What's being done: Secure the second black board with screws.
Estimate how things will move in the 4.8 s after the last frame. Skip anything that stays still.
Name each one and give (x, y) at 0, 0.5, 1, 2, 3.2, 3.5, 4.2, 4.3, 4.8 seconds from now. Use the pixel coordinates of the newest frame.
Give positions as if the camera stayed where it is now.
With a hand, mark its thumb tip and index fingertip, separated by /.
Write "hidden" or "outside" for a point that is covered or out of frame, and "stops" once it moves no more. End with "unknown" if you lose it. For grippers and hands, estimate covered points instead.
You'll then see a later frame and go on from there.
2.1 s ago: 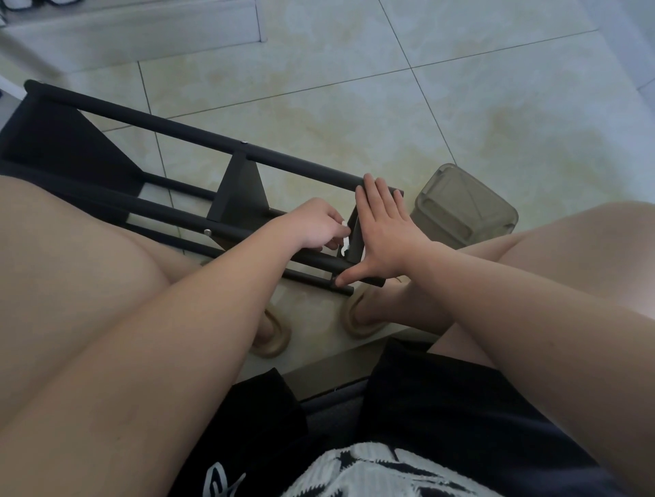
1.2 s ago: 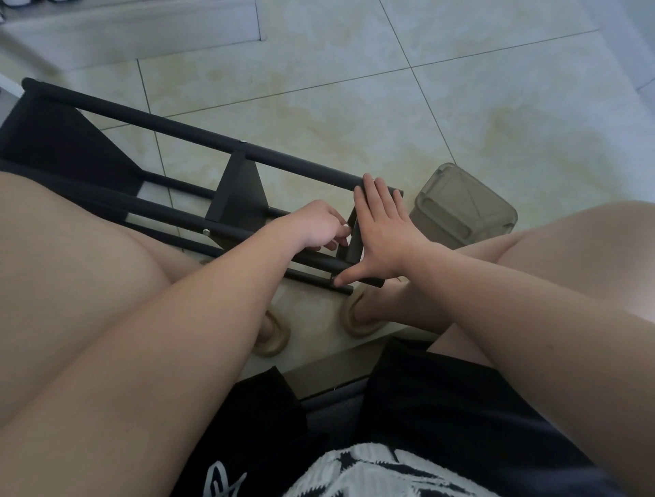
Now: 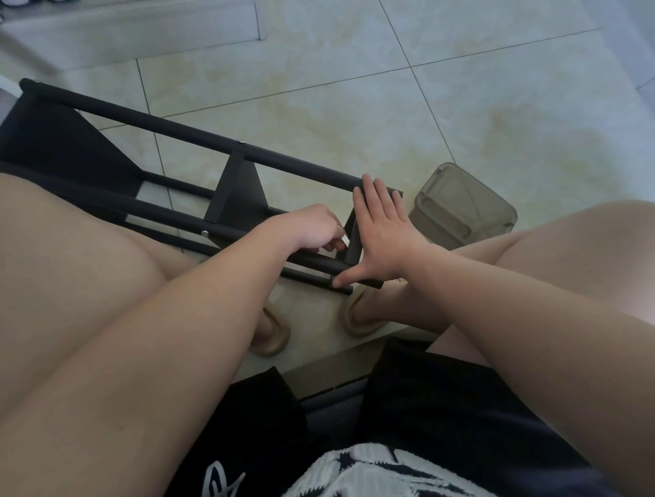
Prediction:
small silver wrench: (344, 239) (342, 243) (340, 247) (332, 251) (347, 228) (349, 230) (345, 238) stops
left hand: (340, 230)/(345, 242) (335, 234)/(340, 246) (332, 243)/(335, 252) (326, 243)/(335, 247) (349, 227)/(350, 226) (348, 225)/(348, 223) (344, 228)/(344, 235) stops

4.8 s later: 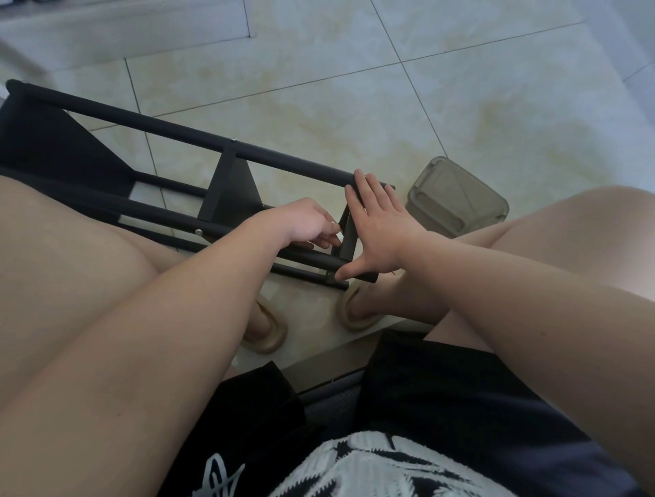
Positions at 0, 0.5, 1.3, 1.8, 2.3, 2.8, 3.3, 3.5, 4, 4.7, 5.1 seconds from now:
small silver wrench: (339, 234) (337, 236) (335, 248) (333, 241) (340, 224) (340, 225) (341, 231) (340, 232) (339, 235) (336, 240) (335, 244)
left hand: (338, 224)/(339, 233) (334, 228)/(336, 235) (326, 245)/(327, 249) (327, 234)/(331, 237) (343, 223)/(342, 232) (339, 219)/(342, 231) (341, 222)/(343, 234) (339, 223)/(342, 235) (337, 223)/(339, 234) (330, 233)/(334, 244) (327, 240)/(330, 250)

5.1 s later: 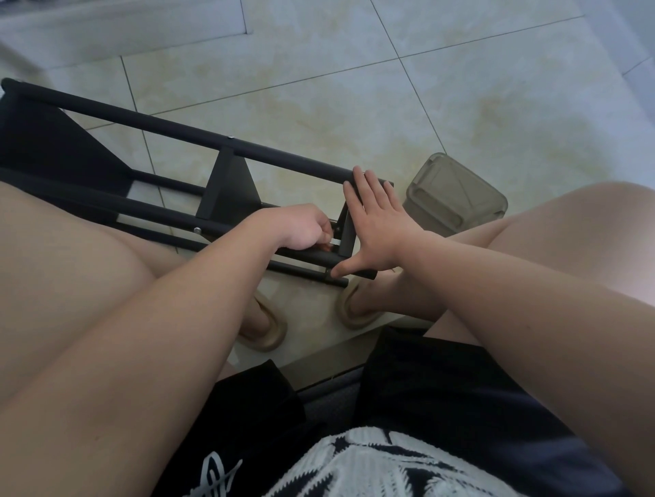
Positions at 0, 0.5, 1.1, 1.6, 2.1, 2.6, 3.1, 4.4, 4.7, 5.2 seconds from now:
black three-tier shelf rack: (224, 189) (227, 186) (215, 175) (236, 139) (235, 86) (234, 110) (232, 106) (232, 119) stops
small silver wrench: (334, 242) (324, 237) (306, 155) (300, 92) (292, 107) (290, 160) (294, 171) (315, 151) (316, 155) (316, 158)
left hand: (326, 237)/(329, 247) (306, 232)/(306, 240) (289, 157)/(288, 170) (284, 85)/(283, 98) (279, 111)/(281, 109) (279, 153)/(278, 159) (288, 169)/(289, 171) (318, 152)/(319, 151) (318, 154)/(318, 153) (316, 155)/(315, 156)
right hand: (326, 272)/(349, 177) (328, 265)/(349, 178) (340, 209)/(361, 191) (344, 139)/(363, 108) (343, 130)/(344, 113) (331, 171)/(335, 149) (316, 176)/(320, 110) (313, 175)/(317, 120) stops

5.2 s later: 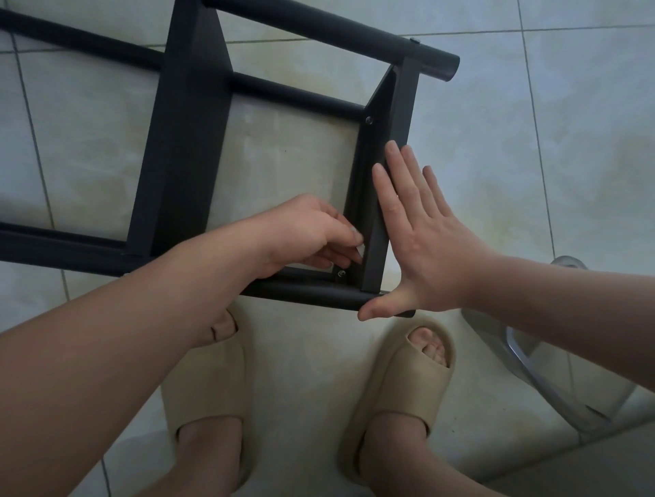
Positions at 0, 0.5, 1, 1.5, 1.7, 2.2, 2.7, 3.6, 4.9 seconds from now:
small silver wrench: (359, 247) (354, 253) (350, 261) (349, 272) (347, 268) (351, 246) (354, 231) (350, 243) (341, 263)
left hand: (361, 238)/(359, 243) (351, 241)/(352, 250) (342, 256)/(342, 266) (342, 273)/(335, 283) (339, 269)/(337, 275) (355, 240)/(355, 247) (356, 224)/(358, 232) (349, 228)/(349, 242) (335, 260)/(333, 272)

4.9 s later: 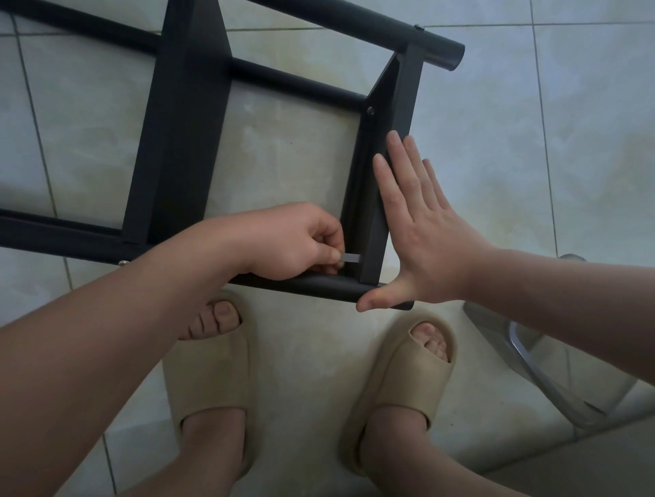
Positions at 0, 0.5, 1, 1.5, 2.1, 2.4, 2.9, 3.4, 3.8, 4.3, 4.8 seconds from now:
black three-tier shelf rack: (184, 131) (184, 131) (185, 130) (185, 132) (185, 131) (184, 131) (184, 130) (184, 130) (183, 131) (184, 130) (164, 116)
small silver wrench: (348, 257) (348, 261) (356, 240) (357, 224) (360, 234) (357, 236) (351, 243) (348, 251) (346, 257) (346, 264) (318, 146)
left hand: (342, 254)/(340, 266) (344, 261)/(345, 267) (363, 236)/(359, 240) (360, 224)/(358, 221) (361, 223)/(357, 229) (357, 220)/(357, 235) (346, 227)/(348, 242) (337, 244)/(338, 253) (334, 256)/(337, 266) (337, 267)/(332, 274) (294, 139)/(294, 156)
right hand: (347, 297)/(377, 156) (348, 297)/(378, 157) (348, 295)/(377, 157) (348, 295)/(377, 157) (347, 294)/(375, 157) (347, 295)/(376, 157) (347, 296)/(377, 157) (347, 295)/(376, 157) (346, 296)/(376, 157) (348, 297)/(374, 158) (386, 205)/(392, 133)

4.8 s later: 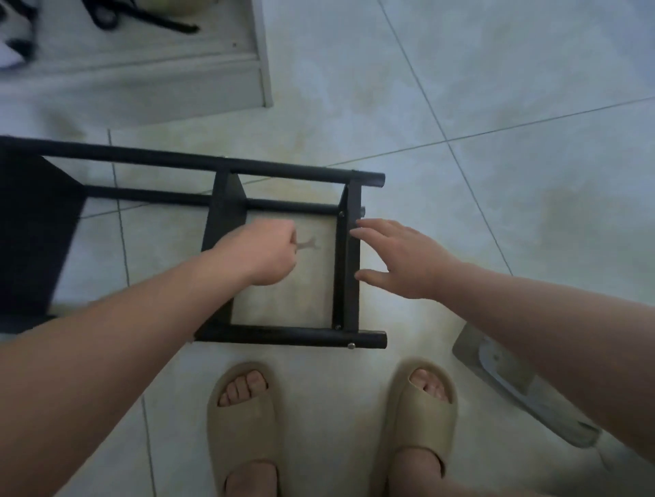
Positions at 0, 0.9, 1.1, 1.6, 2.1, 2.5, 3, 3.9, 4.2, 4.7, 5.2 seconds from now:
black three-tier shelf rack: (217, 244) (217, 246) (206, 251) (135, 348) outside outside outside outside outside outside outside
small silver wrench: (305, 245) (314, 151) (316, 145) (326, 302) outside outside outside outside outside outside outside
left hand: (290, 243)/(291, 253) (293, 154)/(296, 155) (292, 150)/(294, 151) (294, 316)/(295, 308) outside outside outside outside outside outside outside
right hand: (354, 273)/(351, 229) (341, 185)/(355, 174) (345, 189)/(364, 175) (384, 386)/(425, 347) outside outside/(440, 479) outside/(436, 473) outside/(436, 475) outside/(435, 476) outside/(434, 477) outside/(431, 475)

